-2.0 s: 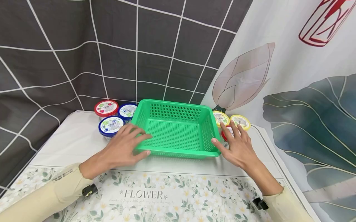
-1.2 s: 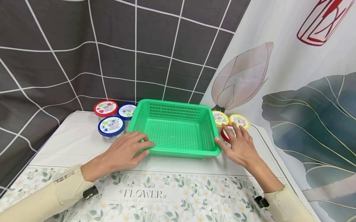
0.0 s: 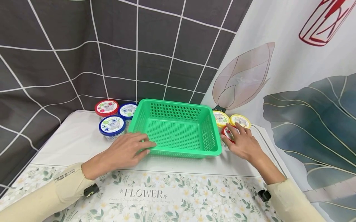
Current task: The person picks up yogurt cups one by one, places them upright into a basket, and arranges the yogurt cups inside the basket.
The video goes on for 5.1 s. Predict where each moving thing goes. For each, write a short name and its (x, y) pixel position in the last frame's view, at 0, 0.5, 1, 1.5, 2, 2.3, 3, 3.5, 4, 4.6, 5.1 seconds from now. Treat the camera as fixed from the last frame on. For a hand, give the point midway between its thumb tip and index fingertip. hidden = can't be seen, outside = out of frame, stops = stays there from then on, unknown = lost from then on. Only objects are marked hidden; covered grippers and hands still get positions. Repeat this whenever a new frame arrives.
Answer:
yogurt cup with red lid: (229, 136) (229, 136) (229, 136) (229, 136) (229, 138) (229, 139) (229, 142) (231, 144) (233, 139) (234, 135) (232, 130)
right hand: (227, 130) (228, 133) (227, 134) (228, 133) (226, 134) (226, 134) (225, 139) (228, 141) (230, 136) (231, 131) (229, 127)

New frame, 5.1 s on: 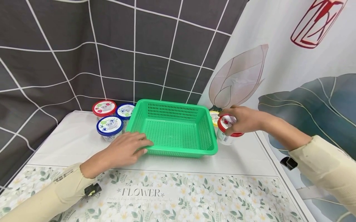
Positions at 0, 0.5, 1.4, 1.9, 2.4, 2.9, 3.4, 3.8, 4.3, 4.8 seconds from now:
yogurt cup with red lid: (228, 129) (223, 126) (211, 125) (205, 128) (202, 131) (198, 136) (197, 138) (196, 139) (195, 140) (194, 140)
right hand: (225, 126) (220, 123) (209, 123) (202, 125) (199, 128) (195, 133) (194, 136) (192, 137) (190, 139) (190, 140)

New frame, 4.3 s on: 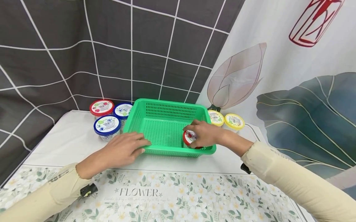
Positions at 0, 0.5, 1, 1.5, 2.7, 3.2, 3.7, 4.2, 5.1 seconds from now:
right hand: (189, 139) (189, 139) (188, 139) (187, 138) (196, 128) (199, 129) (204, 127) (210, 127) (216, 125)

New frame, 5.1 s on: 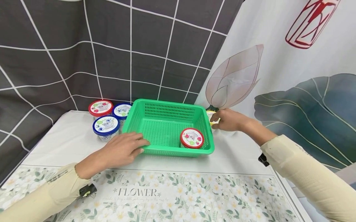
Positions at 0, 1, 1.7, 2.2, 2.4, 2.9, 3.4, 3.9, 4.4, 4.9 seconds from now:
right hand: (214, 125) (217, 125) (221, 124) (224, 122) (226, 122) (227, 122) stops

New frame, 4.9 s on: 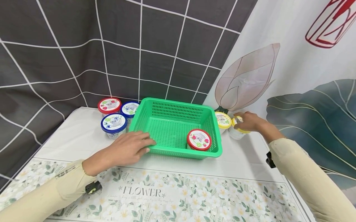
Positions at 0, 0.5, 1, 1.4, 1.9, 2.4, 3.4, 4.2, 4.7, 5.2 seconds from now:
yogurt cup with yellow lid: (240, 127) (240, 127) (241, 127) (240, 128) (241, 129) (242, 129) (247, 122) (245, 118) (244, 116) (242, 114)
right hand: (238, 121) (238, 121) (237, 121) (237, 122) (238, 124) (239, 123) (243, 116) (241, 112) (242, 110) (239, 107)

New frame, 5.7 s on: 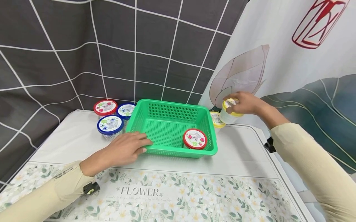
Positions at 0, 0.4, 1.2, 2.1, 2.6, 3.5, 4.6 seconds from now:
yogurt cup with yellow lid: (231, 111) (227, 110) (222, 109) (218, 108) (214, 108) (208, 108) (201, 112)
right hand: (228, 105) (224, 104) (220, 104) (216, 102) (212, 103) (206, 104) (199, 109)

